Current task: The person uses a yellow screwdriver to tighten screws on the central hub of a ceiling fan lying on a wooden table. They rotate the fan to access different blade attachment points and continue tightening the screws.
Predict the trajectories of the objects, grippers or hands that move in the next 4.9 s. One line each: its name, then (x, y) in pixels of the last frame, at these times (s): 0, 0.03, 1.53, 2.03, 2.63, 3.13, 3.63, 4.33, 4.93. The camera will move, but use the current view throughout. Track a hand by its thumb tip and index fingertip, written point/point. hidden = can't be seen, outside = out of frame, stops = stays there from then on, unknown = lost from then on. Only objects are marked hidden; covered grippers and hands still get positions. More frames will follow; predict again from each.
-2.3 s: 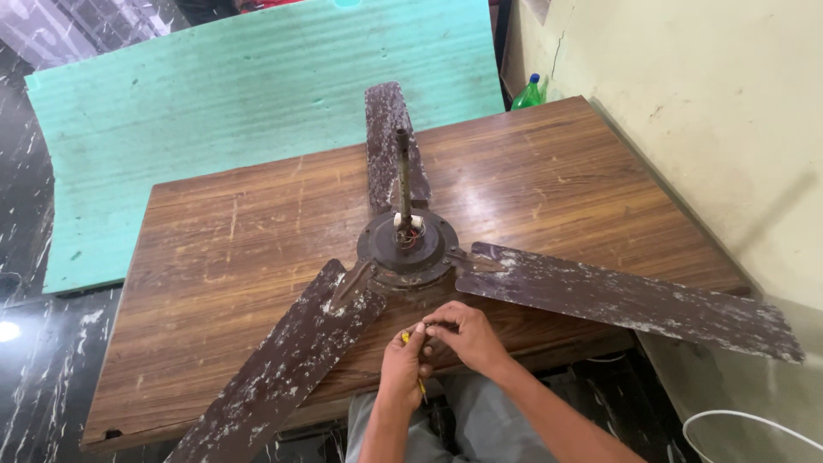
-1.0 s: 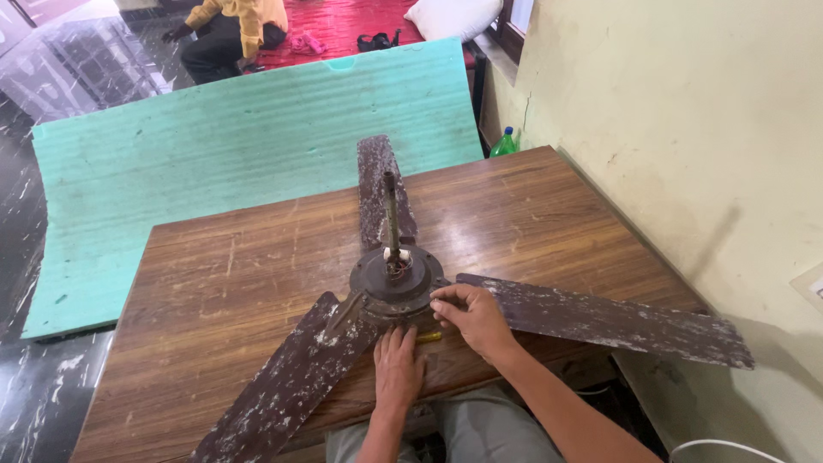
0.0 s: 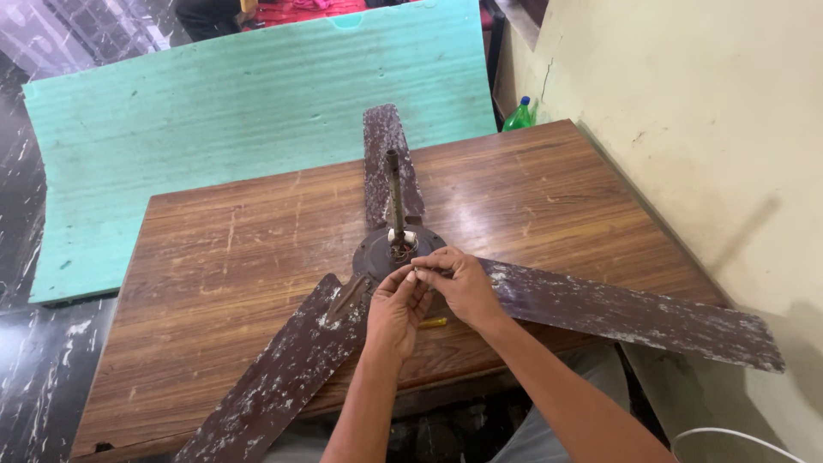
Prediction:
small dark screw: (413, 266) (413, 266) (414, 239) (410, 245) (406, 248) (403, 244) (409, 242) stops
right hand: (420, 274)/(415, 264) (420, 274)/(415, 264) (422, 257)/(420, 249) (419, 265)/(415, 257) (419, 267)/(413, 258) (415, 263)/(410, 253) (419, 260)/(415, 253) (426, 256)/(422, 262) (420, 268)/(418, 259)

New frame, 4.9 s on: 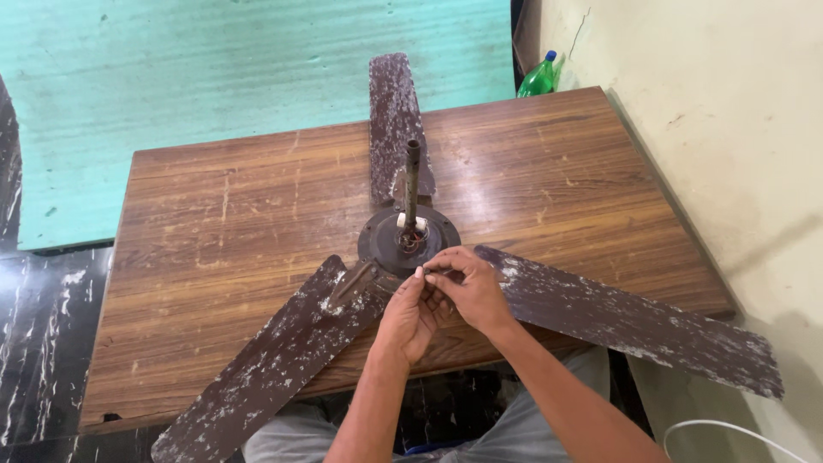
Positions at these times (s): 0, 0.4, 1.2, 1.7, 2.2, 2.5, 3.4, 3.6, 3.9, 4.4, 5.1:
yellow screwdriver: (438, 306) (438, 306) (438, 306) (438, 306) (438, 306) (438, 306) (445, 284) (440, 287) (436, 286) (442, 285) (411, 253)
small dark screw: (422, 269) (424, 271) (427, 266) (529, 201) (554, 204) stops
left hand: (417, 269)/(432, 274) (418, 271)/(430, 278) (418, 278)/(429, 280) (420, 321)/(418, 296) (417, 319)/(420, 300) (429, 313)/(425, 297) (320, 355)/(332, 342) (320, 343)/(331, 335) (337, 335)/(335, 331) (339, 306)/(345, 311) (344, 311)/(341, 306)
right hand: (428, 278)/(426, 268) (429, 277)/(431, 270) (434, 271)/(430, 264) (528, 205)/(527, 199) (549, 207)/(552, 200) (551, 193)/(558, 189) (448, 272)/(446, 257) (440, 279)/(441, 255) (438, 280)/(436, 263) (443, 278)/(442, 267) (413, 253)/(410, 242)

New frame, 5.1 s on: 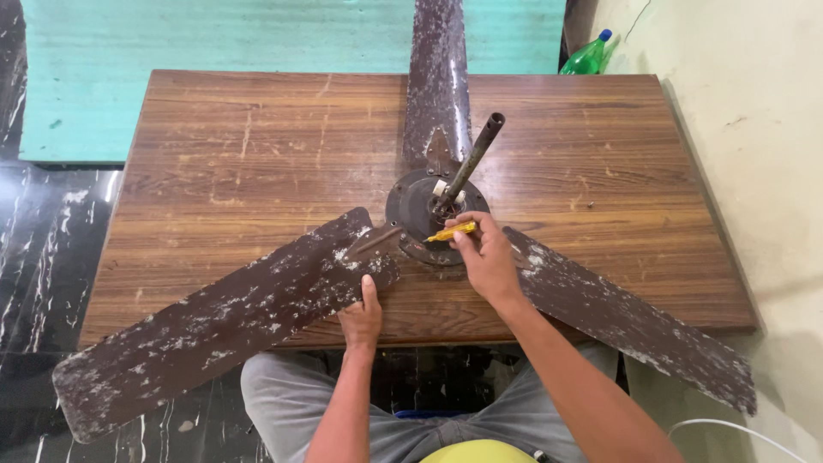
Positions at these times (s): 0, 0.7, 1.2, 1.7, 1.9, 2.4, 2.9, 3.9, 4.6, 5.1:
yellow screwdriver: (451, 231) (427, 224) (425, 225) (411, 217) (412, 218) (410, 220) (411, 219) (414, 216) (427, 231) (438, 302)
right hand: (456, 231)/(454, 219) (434, 226)/(431, 215) (429, 226)/(429, 216) (413, 212)/(412, 190) (418, 216)/(413, 190) (412, 213)/(408, 195) (415, 212)/(408, 197) (420, 211)/(414, 192) (443, 231)/(438, 215) (458, 312)/(459, 298)

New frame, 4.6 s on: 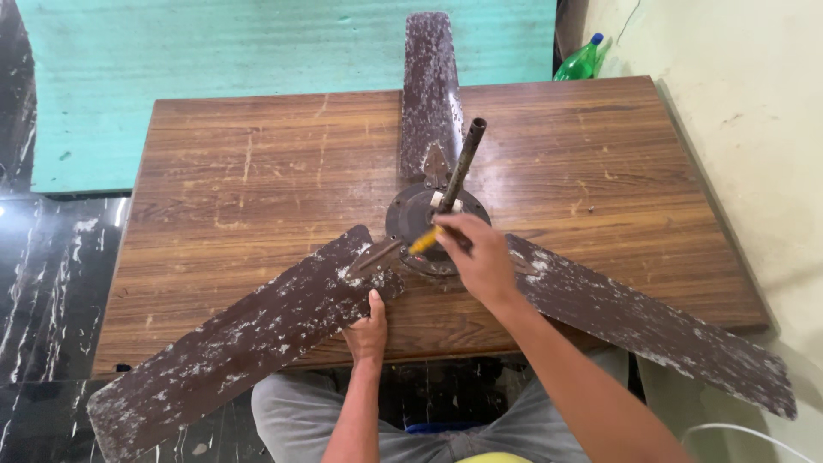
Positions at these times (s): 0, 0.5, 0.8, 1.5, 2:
yellow screwdriver: (426, 240) (441, 310) (430, 308) stops
right hand: (441, 240)/(435, 224) (461, 320)/(462, 306) (447, 312)/(447, 297) (403, 249)/(403, 244) (404, 250)/(403, 244)

